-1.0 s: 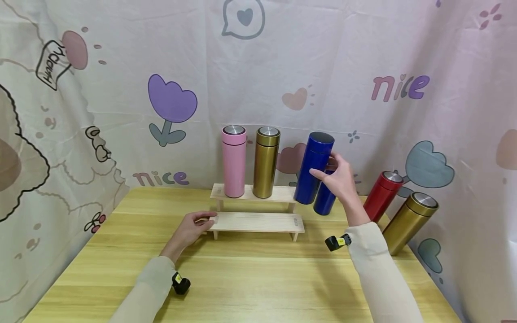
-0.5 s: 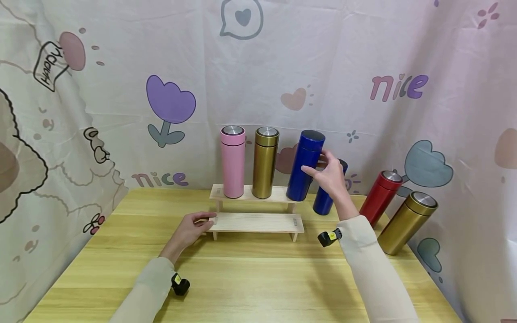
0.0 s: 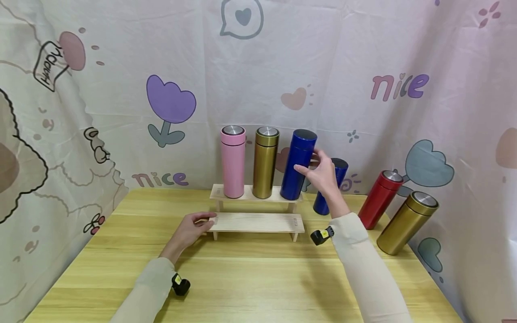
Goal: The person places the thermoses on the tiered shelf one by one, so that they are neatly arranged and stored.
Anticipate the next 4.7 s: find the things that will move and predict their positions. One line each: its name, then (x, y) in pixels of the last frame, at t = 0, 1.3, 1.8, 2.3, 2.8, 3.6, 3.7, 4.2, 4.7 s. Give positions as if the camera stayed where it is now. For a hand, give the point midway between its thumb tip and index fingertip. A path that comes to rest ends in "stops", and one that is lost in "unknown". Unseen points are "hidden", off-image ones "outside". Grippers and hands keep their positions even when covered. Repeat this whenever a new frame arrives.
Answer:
right hand: (299, 156) (296, 156) (297, 157) (299, 162) (313, 174) (336, 190) (335, 191) (330, 193) (327, 192)

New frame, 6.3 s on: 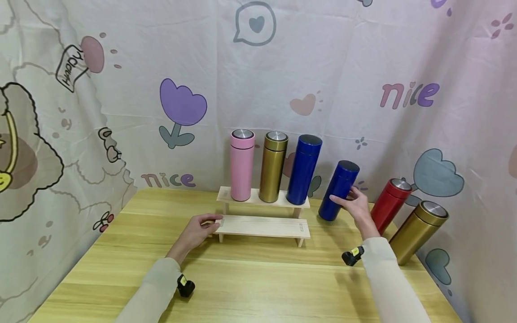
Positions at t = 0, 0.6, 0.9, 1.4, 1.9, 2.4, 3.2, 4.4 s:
blue thermos: (338, 190) (342, 190) (342, 191) (339, 191) (337, 191) (330, 192) (317, 193) (301, 196)
right hand: (336, 190) (340, 190) (340, 190) (338, 190) (334, 191) (328, 192) (312, 193) (296, 195)

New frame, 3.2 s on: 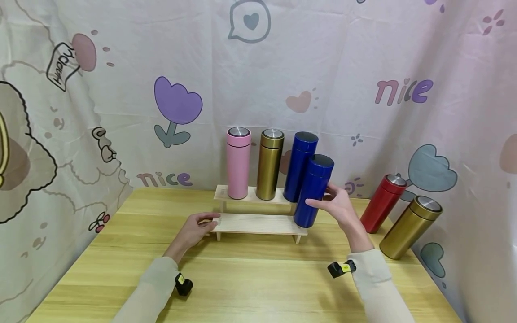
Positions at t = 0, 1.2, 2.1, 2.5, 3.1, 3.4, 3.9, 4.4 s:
blue thermos: (313, 190) (297, 194) (285, 194) (279, 195) (269, 196) (264, 195) (257, 196) (250, 195)
right hand: (309, 191) (292, 193) (280, 194) (273, 196) (262, 198) (258, 197) (251, 197) (244, 198)

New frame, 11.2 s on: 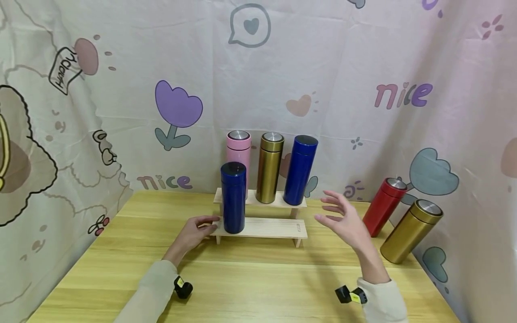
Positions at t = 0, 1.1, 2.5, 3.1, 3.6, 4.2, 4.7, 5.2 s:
gold thermos: (411, 231) (411, 231) (411, 231) (413, 229) (413, 232) (399, 222) (388, 218) (375, 216)
right hand: (316, 203) (365, 211) (423, 240) (407, 239) (406, 240) (391, 231) (380, 227) (367, 227)

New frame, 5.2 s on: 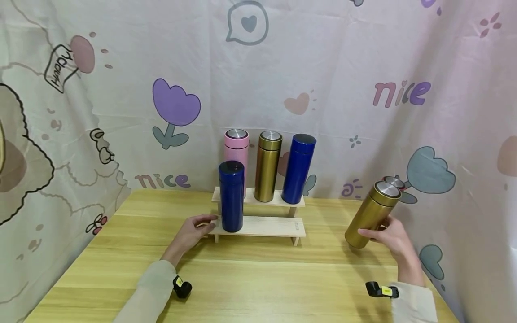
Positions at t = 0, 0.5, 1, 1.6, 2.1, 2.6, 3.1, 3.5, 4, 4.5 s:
gold thermos: (372, 214) (362, 213) (354, 213) (342, 214) (330, 214) (322, 212) (315, 207) (303, 204) (293, 204) (287, 199)
right hand: (364, 225) (354, 223) (345, 223) (335, 225) (324, 225) (316, 222) (309, 217) (296, 215) (287, 214) (280, 210)

